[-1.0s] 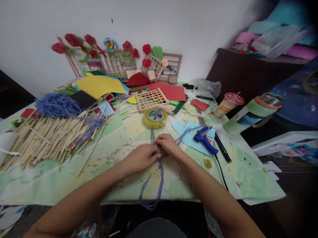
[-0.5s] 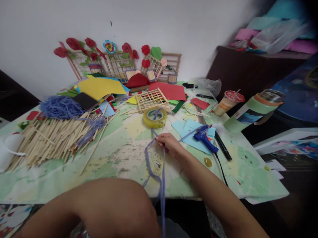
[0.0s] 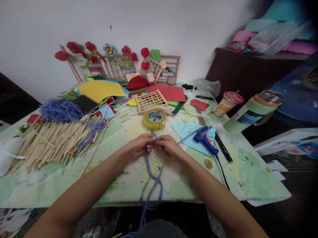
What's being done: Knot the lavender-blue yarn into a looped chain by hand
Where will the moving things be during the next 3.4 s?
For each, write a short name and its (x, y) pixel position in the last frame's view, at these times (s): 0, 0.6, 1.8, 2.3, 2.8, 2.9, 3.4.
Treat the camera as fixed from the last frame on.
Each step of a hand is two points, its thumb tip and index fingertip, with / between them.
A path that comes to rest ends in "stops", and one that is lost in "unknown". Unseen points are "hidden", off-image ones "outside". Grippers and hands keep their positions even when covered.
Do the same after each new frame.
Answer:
left hand: (159, 139)/(156, 142) (157, 143)/(155, 143) (159, 144)/(156, 140) (161, 147)/(158, 145) (160, 148)/(157, 141) (160, 149)/(158, 141) (158, 152)/(157, 156)
right hand: (157, 145)/(158, 145) (155, 144)/(158, 151) (210, 116)/(210, 116) (161, 139)/(161, 140) (158, 142)/(160, 149) stops

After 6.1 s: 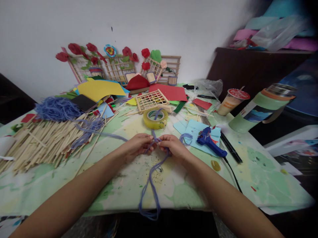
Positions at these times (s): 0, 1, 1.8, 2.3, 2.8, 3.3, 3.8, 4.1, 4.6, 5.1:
right hand: (159, 145)/(158, 145) (155, 149)/(160, 153) (166, 139)/(163, 138) (159, 140)/(159, 145) (158, 140)/(158, 146) (158, 140)/(157, 143) (159, 141)/(158, 145) (157, 141)/(157, 145) (157, 144)/(155, 138) (158, 139)/(161, 146)

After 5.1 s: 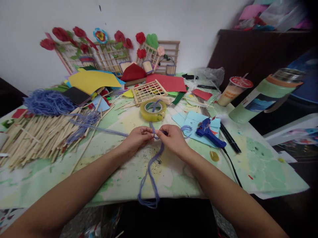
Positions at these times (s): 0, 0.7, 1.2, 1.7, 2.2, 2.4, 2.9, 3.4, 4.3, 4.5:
lavender-blue yarn strand: (155, 134) (153, 130) (151, 127) (152, 130) (152, 129) (153, 128) (152, 126) (151, 126) (152, 128) (154, 127)
left hand: (156, 135)/(154, 133) (153, 132)/(151, 126) (150, 134)/(150, 127) (149, 134)/(150, 128) (149, 133)/(150, 127) (153, 130)/(154, 127) (154, 127)/(154, 124) (153, 129)/(152, 127) (150, 131)/(151, 132) (154, 135)/(153, 139)
right hand: (156, 132)/(160, 138) (155, 133)/(157, 134) (165, 121)/(165, 120) (182, 94)/(183, 95) (160, 99)/(158, 101) (164, 91)/(160, 93) (164, 96)/(163, 94) (154, 128)/(153, 126) (153, 127)/(156, 133) (152, 126)/(155, 133)

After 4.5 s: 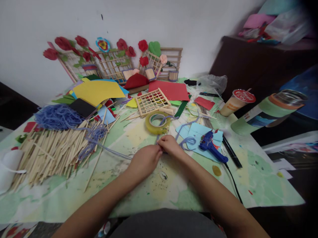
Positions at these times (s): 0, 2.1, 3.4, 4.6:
left hand: (160, 153)/(159, 156) (116, 134)/(114, 128) (159, 141)/(157, 143) (158, 143)/(156, 141)
right hand: (157, 141)/(160, 148) (161, 145)/(164, 147) (156, 152)/(157, 154) (166, 136)/(164, 135)

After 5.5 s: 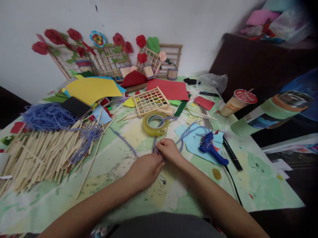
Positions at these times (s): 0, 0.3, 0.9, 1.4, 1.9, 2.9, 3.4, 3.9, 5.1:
left hand: (163, 166)/(163, 170) (165, 158)/(162, 168) (160, 144)/(156, 148) (158, 143)/(155, 143) (157, 144)/(154, 141) (150, 155)/(155, 149) (136, 173)/(140, 175) (146, 192)/(147, 184) (157, 147)/(155, 141)
right hand: (156, 144)/(157, 152) (157, 145)/(160, 150) (157, 148)/(158, 150) (153, 153)/(156, 159) (176, 127)/(182, 129) (154, 146)/(157, 150) (158, 145)/(158, 151) (158, 142)/(161, 144) (158, 148)/(160, 147)

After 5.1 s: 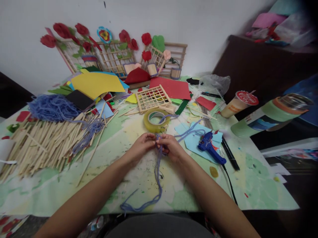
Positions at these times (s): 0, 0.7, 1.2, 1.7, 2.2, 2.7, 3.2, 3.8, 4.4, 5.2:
left hand: (156, 142)/(155, 136) (154, 143)/(155, 136) (138, 140)/(141, 135) (101, 143)/(103, 125) (159, 138)/(157, 142) (158, 140)/(156, 142) (157, 139)/(156, 139) (157, 143)/(156, 139) (157, 143)/(155, 139) (159, 149)/(157, 143)
right hand: (157, 142)/(160, 142) (158, 145)/(158, 143) (160, 145)/(160, 142) (161, 145)/(160, 142) (160, 145)/(159, 143) (160, 144)/(159, 143) (156, 146)/(159, 153) (158, 140)/(165, 143) (176, 126)/(176, 128) (163, 147)/(162, 149)

